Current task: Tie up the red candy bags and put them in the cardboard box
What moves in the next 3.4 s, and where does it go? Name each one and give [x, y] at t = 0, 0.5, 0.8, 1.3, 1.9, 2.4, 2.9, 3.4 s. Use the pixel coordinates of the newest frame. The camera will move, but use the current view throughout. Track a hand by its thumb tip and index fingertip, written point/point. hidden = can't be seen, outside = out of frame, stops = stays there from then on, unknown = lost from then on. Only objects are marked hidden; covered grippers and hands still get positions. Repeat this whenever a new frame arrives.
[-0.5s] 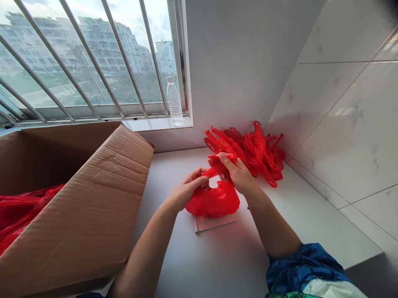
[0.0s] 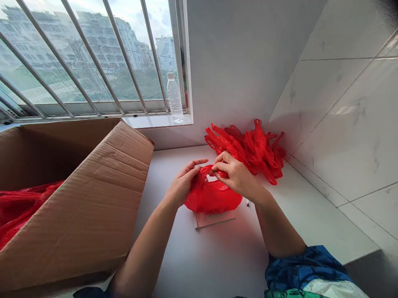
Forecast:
red plastic candy bag: [212, 194] [209, 199] [210, 194] [214, 193] [211, 198] [210, 201] [208, 200] [205, 200]
left hand: [203, 167]/[207, 161] [211, 173]/[213, 174] [191, 164]/[192, 163] [197, 179]/[194, 174] [208, 197]/[208, 183] [207, 197]/[208, 189] [203, 195]/[206, 193] [201, 195]/[202, 187]
right hand: [216, 173]/[211, 176] [223, 178]/[224, 178] [250, 196]/[255, 204] [238, 196]/[238, 172] [210, 202]/[213, 180] [210, 204]/[210, 183] [207, 204]/[211, 183] [211, 193]/[210, 192]

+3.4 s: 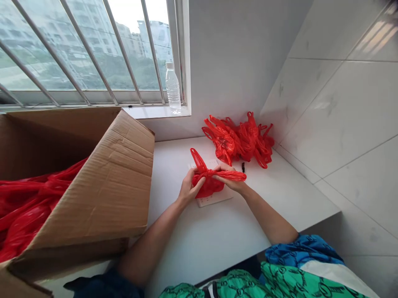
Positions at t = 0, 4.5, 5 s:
red plastic candy bag: hidden [248, 134] [248, 125]
right hand: [213, 174]/[212, 174] [237, 133]/[237, 134] [251, 120]/[249, 123]

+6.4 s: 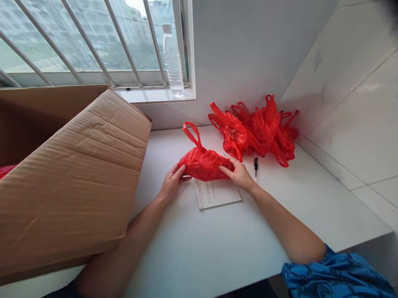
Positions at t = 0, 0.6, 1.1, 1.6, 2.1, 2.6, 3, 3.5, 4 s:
red plastic candy bag: [205, 165] [205, 166] [204, 166] [204, 166] [204, 166] [204, 166] [204, 167] [202, 174] [202, 175]
left hand: [186, 165]/[190, 163] [185, 164]/[188, 162] [185, 164]/[188, 162] [185, 164]/[188, 162] [184, 164]/[188, 162] [184, 164]/[188, 162] [183, 163]/[187, 163] [194, 169]/[194, 165] [192, 167]/[192, 165]
right hand: [219, 167]/[218, 159] [219, 168]/[217, 164] [219, 168]/[217, 164] [219, 168]/[217, 164] [218, 169]/[217, 165] [218, 169]/[216, 165] [218, 170]/[216, 166] [216, 173]/[213, 169] [216, 173]/[212, 170]

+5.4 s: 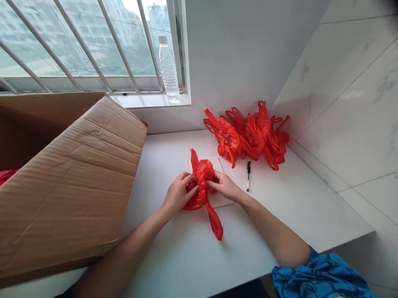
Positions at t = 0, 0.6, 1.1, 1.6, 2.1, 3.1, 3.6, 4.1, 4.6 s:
red plastic candy bag: [200, 184] [205, 185] [207, 189] [208, 186] [207, 192] [207, 192] [207, 193] [208, 189] [206, 188]
left hand: [197, 186]/[199, 184] [192, 178]/[190, 175] [204, 174]/[206, 171] [182, 166]/[178, 160] [210, 201]/[203, 173] unknown
right hand: [204, 181]/[203, 178] [220, 171]/[221, 164] [214, 171]/[213, 169] [222, 166]/[222, 156] [200, 184]/[201, 167] unknown

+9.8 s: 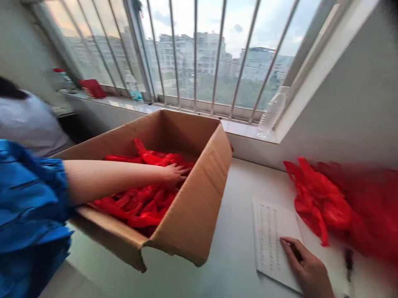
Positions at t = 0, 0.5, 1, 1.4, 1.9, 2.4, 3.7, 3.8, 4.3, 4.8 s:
red plastic candy bag: [322, 201] [322, 201] [336, 196] [296, 213] [279, 219] [278, 221] [283, 222] [283, 221] [276, 209] [286, 244]
right hand: [284, 245]/[282, 241] [295, 233]/[288, 230] [350, 191]/[346, 190] [324, 216]/[316, 207] [300, 236]/[307, 243] [316, 232]/[303, 226] [313, 248]/[300, 224] [317, 247]/[302, 224] [320, 235]/[319, 224] [304, 243]/[297, 225]

